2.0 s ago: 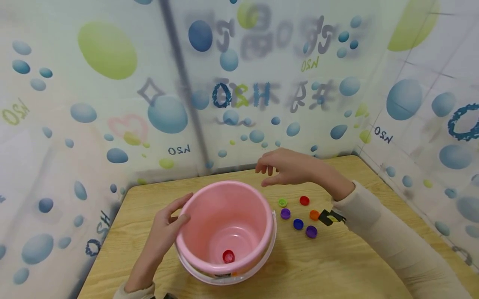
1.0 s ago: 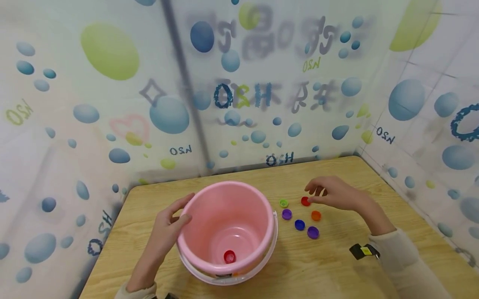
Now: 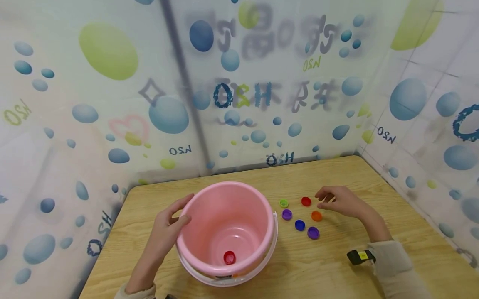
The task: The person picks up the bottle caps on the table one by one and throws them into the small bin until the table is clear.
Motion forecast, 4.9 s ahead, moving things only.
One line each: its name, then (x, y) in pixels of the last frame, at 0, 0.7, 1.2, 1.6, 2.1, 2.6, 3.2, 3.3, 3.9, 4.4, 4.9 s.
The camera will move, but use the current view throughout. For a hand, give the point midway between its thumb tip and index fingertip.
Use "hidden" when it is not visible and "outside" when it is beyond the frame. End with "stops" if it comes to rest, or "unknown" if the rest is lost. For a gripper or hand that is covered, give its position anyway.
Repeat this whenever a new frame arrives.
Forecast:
right hand: (313, 202) (313, 209) (313, 211) (313, 213) stops

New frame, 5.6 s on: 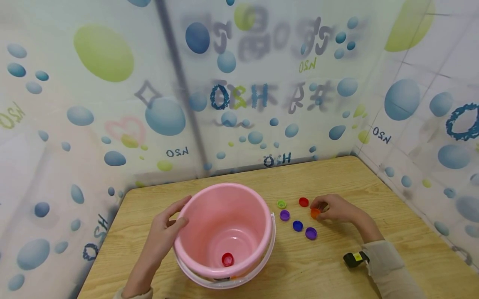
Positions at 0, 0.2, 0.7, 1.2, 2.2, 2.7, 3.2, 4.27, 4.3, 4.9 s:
orange bottle cap: (315, 213) (315, 213) (316, 213) (315, 213) (316, 212) (316, 210) (317, 209) (319, 206) stops
right hand: (310, 215) (310, 215) (309, 215) (310, 215) (310, 213) (310, 212) (311, 211) (313, 208) stops

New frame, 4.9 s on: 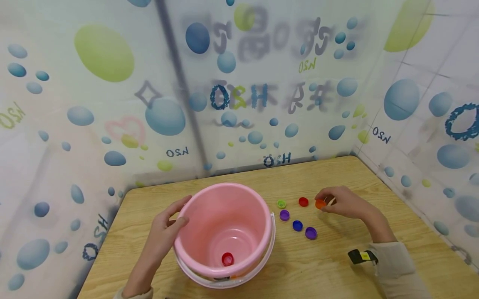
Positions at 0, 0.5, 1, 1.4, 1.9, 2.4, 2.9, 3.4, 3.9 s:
orange bottle cap: (320, 203) (321, 202) (322, 202) (322, 199) (322, 196) (321, 194) stops
right hand: (315, 206) (316, 205) (316, 204) (316, 202) (315, 198) stops

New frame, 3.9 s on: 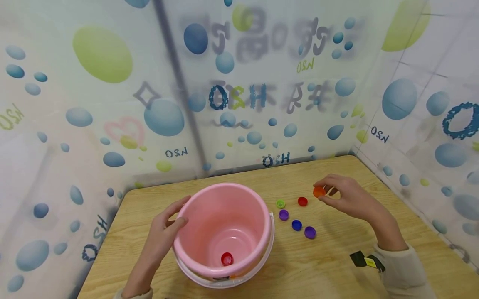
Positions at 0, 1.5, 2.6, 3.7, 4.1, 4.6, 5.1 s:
orange bottle cap: (319, 192) (318, 192) (316, 193) (298, 196) (287, 194) (275, 190) (260, 187)
right hand: (313, 194) (313, 195) (311, 197) (293, 198) (282, 198) (269, 194) (254, 193)

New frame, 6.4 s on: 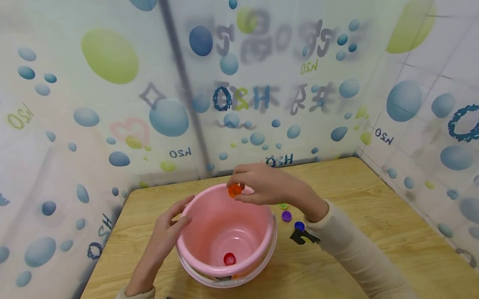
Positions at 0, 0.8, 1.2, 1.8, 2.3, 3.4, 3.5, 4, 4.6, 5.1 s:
orange bottle cap: (235, 190) (224, 195) (223, 196) (223, 197) (224, 197) (214, 241) stops
right hand: (229, 196) (218, 201) (216, 203) (216, 203) (217, 204) (227, 206) (230, 204) (245, 196) (272, 193) (287, 195)

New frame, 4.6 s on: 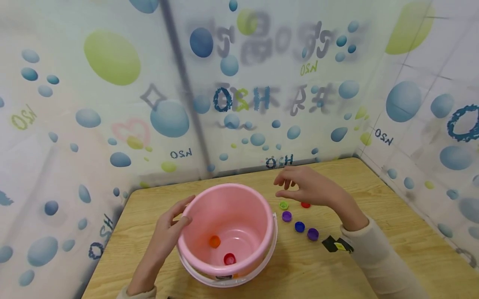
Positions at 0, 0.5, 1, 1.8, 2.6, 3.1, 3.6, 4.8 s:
right hand: (272, 193) (287, 195) (295, 197) (301, 198) (300, 199) (300, 203) stops

